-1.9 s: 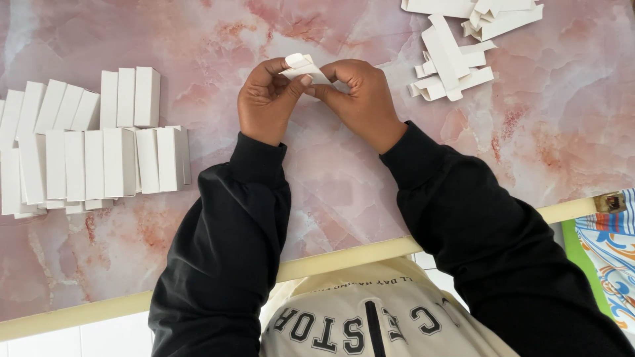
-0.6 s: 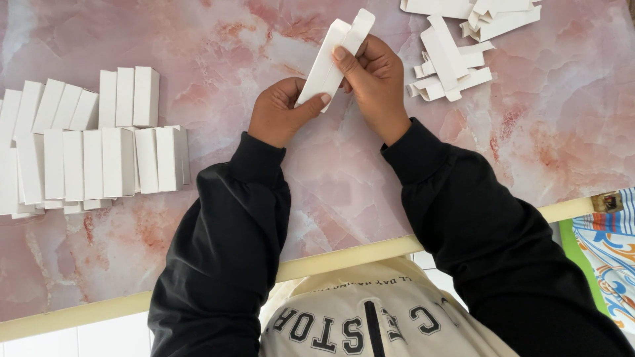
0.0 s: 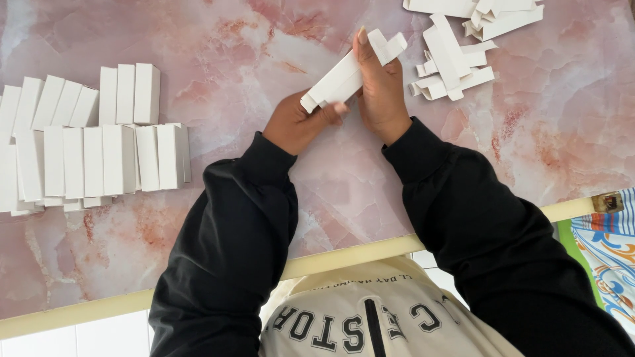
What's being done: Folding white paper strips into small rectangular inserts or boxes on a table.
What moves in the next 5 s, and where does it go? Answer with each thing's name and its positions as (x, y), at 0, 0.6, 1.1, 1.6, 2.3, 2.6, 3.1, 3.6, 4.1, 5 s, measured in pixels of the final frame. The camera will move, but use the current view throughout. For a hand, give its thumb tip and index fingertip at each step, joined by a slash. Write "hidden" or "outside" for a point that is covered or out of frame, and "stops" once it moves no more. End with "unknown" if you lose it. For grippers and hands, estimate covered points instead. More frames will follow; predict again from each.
white paper box: (347, 75) (344, 74) (320, 47) (340, 60) (324, 77) (329, 91) (329, 80) (325, 77) (319, 95) (311, 74)
left hand: (344, 105)/(337, 121) (323, 89)/(325, 89) (306, 72)/(306, 65) (332, 107)/(324, 91) (299, 70)/(325, 63) (314, 86)/(341, 79) (305, 76)/(309, 54) (317, 89)/(306, 51) (304, 92)/(311, 54) (305, 80)/(275, 41)
right hand: (361, 32)/(369, 69) (362, 35)/(361, 72) (356, 29)/(352, 63) (331, 53)/(317, 54) (313, 91)/(309, 71) (302, 110)/(295, 76) (303, 93)/(310, 65) (313, 86)/(306, 66) (314, 97)/(306, 86) (333, 59)/(315, 47)

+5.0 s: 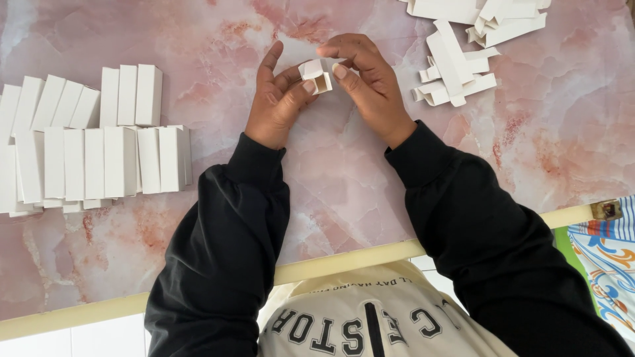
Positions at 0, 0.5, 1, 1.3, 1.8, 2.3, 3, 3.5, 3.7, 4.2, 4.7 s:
white paper box: (316, 78) (312, 76) (322, 73) (320, 72) (319, 72) (319, 73) (316, 77) (318, 76) (322, 71) (294, 47) (325, 63)
left hand: (309, 84)/(279, 44) (314, 85)/(276, 41) (334, 99)/(321, 59) (320, 83)/(318, 60) (319, 84)/(318, 60) (319, 85)/(317, 62) (318, 86)/(320, 65) (319, 83)/(320, 65) (323, 84)/(322, 57) (303, 72)/(293, 45) (288, 82)/(283, 38)
right hand: (338, 65)/(320, 52) (321, 80)/(316, 67) (342, 60)/(338, 45) (334, 68)/(338, 54) (339, 65)/(338, 59) (341, 66)/(338, 62) (333, 73)/(339, 77) (324, 79)/(335, 85) (324, 78)/(333, 56) (307, 111)/(308, 101) (322, 79)/(327, 54)

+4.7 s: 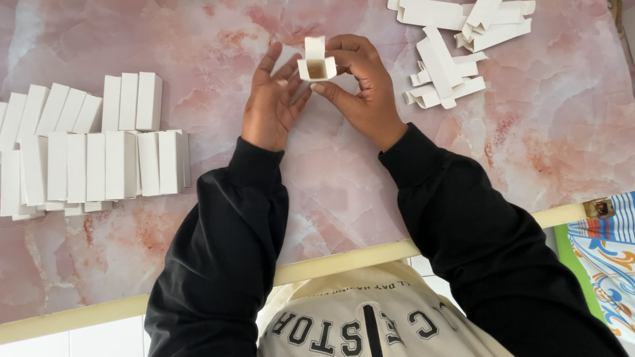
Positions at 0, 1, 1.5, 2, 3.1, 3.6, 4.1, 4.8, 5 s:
white paper box: (316, 67) (309, 80) (310, 88) (316, 87) (299, 86) (296, 82) (294, 80) (299, 83) (299, 80)
left hand: (282, 86)/(278, 45) (304, 86)/(286, 54) (308, 91)/(288, 56) (305, 86)/(290, 52) (320, 96)/(310, 67) (313, 90)/(301, 61) (309, 84)/(296, 55) (313, 85)/(304, 56) (312, 84)/(303, 56)
right hand: (314, 83)/(318, 59) (318, 83)/(313, 72) (315, 93)/(309, 69) (322, 88)/(317, 77) (323, 82)/(325, 68) (318, 87)/(314, 70) (312, 83)/(307, 62) (314, 81)/(316, 79) (312, 82)/(315, 84)

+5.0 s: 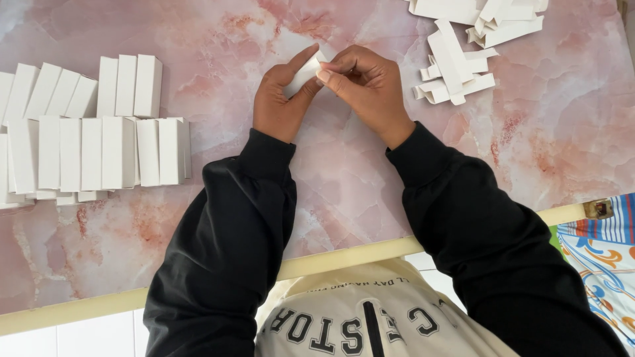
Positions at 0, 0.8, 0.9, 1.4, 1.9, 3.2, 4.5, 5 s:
white paper box: (307, 72) (344, 62) (345, 63) (288, 111) (148, 143) (204, 148) stops
flat white paper box blank: (454, 88) (454, 88) (454, 88) (454, 88) (454, 88) (454, 88) (515, 86) (370, 98)
left hand: (321, 77)/(312, 47) (341, 99)/(347, 73) (341, 101)/(350, 80) (277, 154)/(299, 141) (152, 185)/(159, 168) (331, 107)/(330, 94) (474, 90)/(490, 76) (365, 103)/(374, 82)
right hand: (322, 74)/(325, 77) (359, 36)/(356, 21) (359, 40)/(354, 25) (293, 89)/(290, 77) (145, 134)/(131, 118) (327, 104)/(327, 85) (523, 81)/(535, 73) (368, 58)/(371, 36)

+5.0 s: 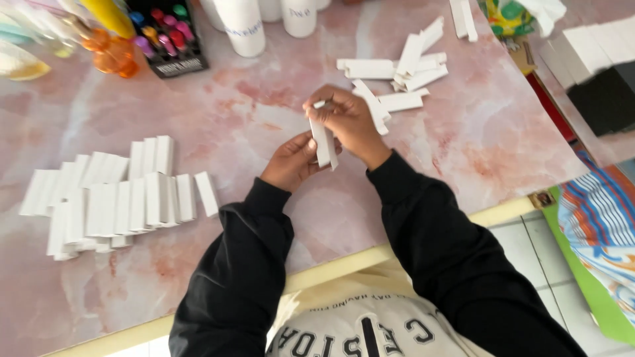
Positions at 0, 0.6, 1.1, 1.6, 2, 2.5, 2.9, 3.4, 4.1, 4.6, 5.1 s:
flat white paper box blank: (322, 137) (281, 126) (296, 130) (296, 140) (286, 139) (288, 137) (285, 136) (288, 136) (278, 126) (286, 130) (285, 130)
left hand: (320, 141)/(328, 127) (290, 129)/(285, 124) (280, 138)/(268, 133) (290, 162)/(282, 128) (277, 140)/(270, 139) (279, 133)/(274, 131) (286, 137)/(273, 131) (277, 132)/(267, 124) (260, 133)/(247, 125) (282, 135)/(277, 132) (281, 133)/(274, 129)
right hand: (308, 109)/(307, 96) (296, 143)/(292, 128) (299, 135)/(303, 123) (307, 138)/(311, 131) (292, 149)/(296, 132) (296, 138)/(301, 136) (293, 137)/(292, 125) (291, 142)/(294, 133) (298, 134)/(302, 118) (309, 123)/(309, 117) (299, 129)/(303, 130)

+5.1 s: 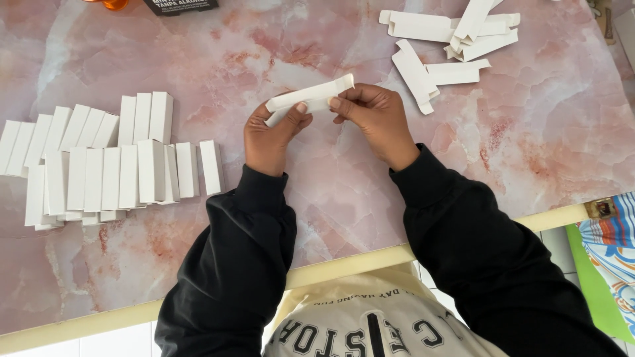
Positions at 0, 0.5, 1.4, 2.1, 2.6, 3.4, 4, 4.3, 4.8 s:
flat white paper box blank: (310, 98) (325, 96) (319, 97) (316, 95) (321, 101) (327, 94) (320, 98) (320, 94) (325, 93)
left hand: (305, 102)/(296, 96) (291, 102)/(294, 89) (288, 101)/(289, 91) (285, 96)/(286, 88) (296, 106)/(298, 97) (281, 94)/(297, 83) (304, 111)/(288, 84) (303, 106)/(285, 85) (303, 110)/(287, 90)
right hand: (329, 100)/(333, 101) (343, 84)/(349, 89) (353, 78)/(345, 84) (353, 82)/(344, 84) (344, 89)/(348, 86) (353, 81)/(361, 58) (342, 92)/(347, 70) (338, 99)/(343, 70) (340, 97)/(343, 71)

